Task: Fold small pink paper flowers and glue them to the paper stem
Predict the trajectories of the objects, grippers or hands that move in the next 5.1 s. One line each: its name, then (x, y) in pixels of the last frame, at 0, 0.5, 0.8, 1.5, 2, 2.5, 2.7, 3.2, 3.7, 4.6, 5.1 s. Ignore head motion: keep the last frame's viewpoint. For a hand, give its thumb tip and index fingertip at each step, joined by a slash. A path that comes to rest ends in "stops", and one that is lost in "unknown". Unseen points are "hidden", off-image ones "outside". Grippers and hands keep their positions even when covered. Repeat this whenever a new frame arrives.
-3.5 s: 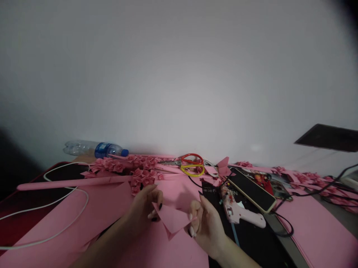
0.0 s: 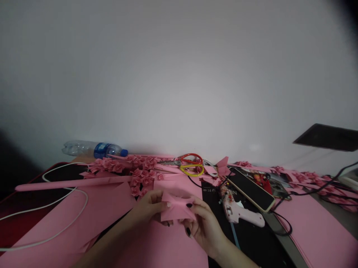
left hand: (174, 205)/(175, 204) (169, 198)/(174, 205) (177, 207)/(173, 205) (175, 197)/(176, 193) (176, 195)/(178, 197) (178, 206)/(175, 208) (176, 210)/(175, 216) (175, 207)/(178, 209) (171, 203)/(174, 204) (175, 203)/(179, 195) (176, 206)/(180, 196)
right hand: (187, 207)/(184, 202) (192, 202)/(184, 204) (180, 207)/(179, 201) (189, 199)/(190, 201) (183, 205)/(181, 197) (183, 201)/(182, 210) (180, 205)/(179, 210) (180, 205)/(178, 205) (189, 203)/(182, 203) (181, 204)/(182, 212) (183, 204)/(176, 208)

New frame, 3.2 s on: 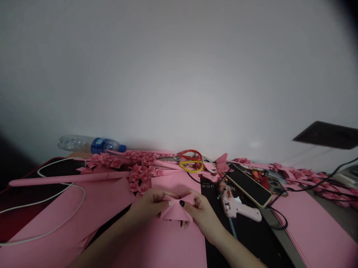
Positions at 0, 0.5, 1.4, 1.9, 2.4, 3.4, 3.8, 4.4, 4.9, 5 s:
small pink paper square: (177, 208) (178, 205) (175, 200) (176, 202) (176, 201) (176, 202) (174, 206) (175, 203) stops
left hand: (175, 203)/(178, 205) (171, 199)/(173, 200) (175, 199)/(178, 191) (176, 202)/(180, 192) (174, 198)/(177, 195) (173, 199)/(179, 206) unknown
right hand: (180, 201)/(178, 201) (189, 199)/(182, 199) (181, 200)/(181, 208) (183, 200)/(176, 204) (183, 197)/(190, 206) (185, 195)/(190, 205) (183, 196)/(189, 208) (184, 195)/(190, 206) stops

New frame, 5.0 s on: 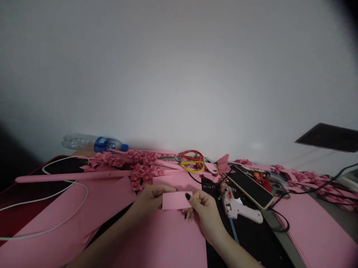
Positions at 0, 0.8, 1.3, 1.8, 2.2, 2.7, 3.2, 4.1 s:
left hand: (175, 196)/(177, 198) (175, 193)/(161, 198) (174, 195)/(160, 198) (174, 195)/(161, 192) (177, 201)/(174, 192) (175, 203)/(179, 196) (176, 204)/(179, 197) (176, 206)/(178, 198)
right hand: (186, 194)/(192, 205) (189, 191)/(195, 203) (189, 192)/(194, 201) (189, 192)/(197, 194) (186, 196)/(185, 193) (183, 199)/(185, 195) stops

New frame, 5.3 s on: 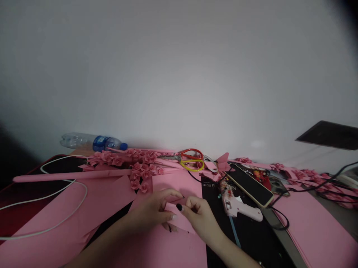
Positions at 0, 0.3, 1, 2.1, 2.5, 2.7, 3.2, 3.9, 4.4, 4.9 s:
small pink paper square: (179, 217) (179, 216) (177, 200) (174, 195) (174, 196) (174, 196) (175, 196) (173, 210) (173, 204) (177, 199)
left hand: (176, 220)/(182, 201) (178, 217)/(181, 199) (177, 203)/(175, 191) (176, 198)/(173, 186) (177, 199)/(173, 188) (177, 198)/(173, 187) (176, 197)/(171, 194) (173, 201)/(162, 210) (168, 186)/(153, 198) (173, 210)/(178, 189)
right hand: (179, 204)/(192, 215) (182, 200)/(193, 213) (188, 193)/(193, 201) (188, 191)/(189, 197) (185, 193)/(189, 202) (185, 194)/(188, 202) (184, 196)/(191, 195) (174, 207)/(184, 215) (180, 200)/(191, 212) (185, 194)/(189, 207)

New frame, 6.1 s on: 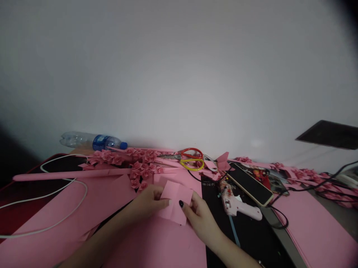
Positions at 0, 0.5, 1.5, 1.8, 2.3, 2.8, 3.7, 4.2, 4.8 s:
small pink paper square: (175, 203) (176, 204) (176, 202) (176, 203) (176, 206) (177, 219) (175, 202) (174, 207) (173, 203)
right hand: (177, 202)/(178, 203) (183, 200)/(178, 191) (178, 202)/(180, 195) (177, 201)/(180, 198) (177, 201)/(180, 203) (178, 208)/(181, 218) (185, 194)/(190, 205) (177, 202)/(188, 214) (180, 199)/(189, 212)

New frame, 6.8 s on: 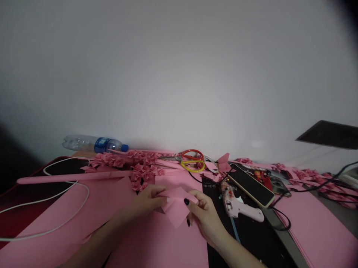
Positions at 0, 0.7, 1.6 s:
left hand: (173, 202)/(172, 205) (167, 203)/(174, 204) (161, 196)/(162, 199)
right hand: (184, 200)/(184, 201) (198, 196)/(190, 205) (199, 196)/(201, 205)

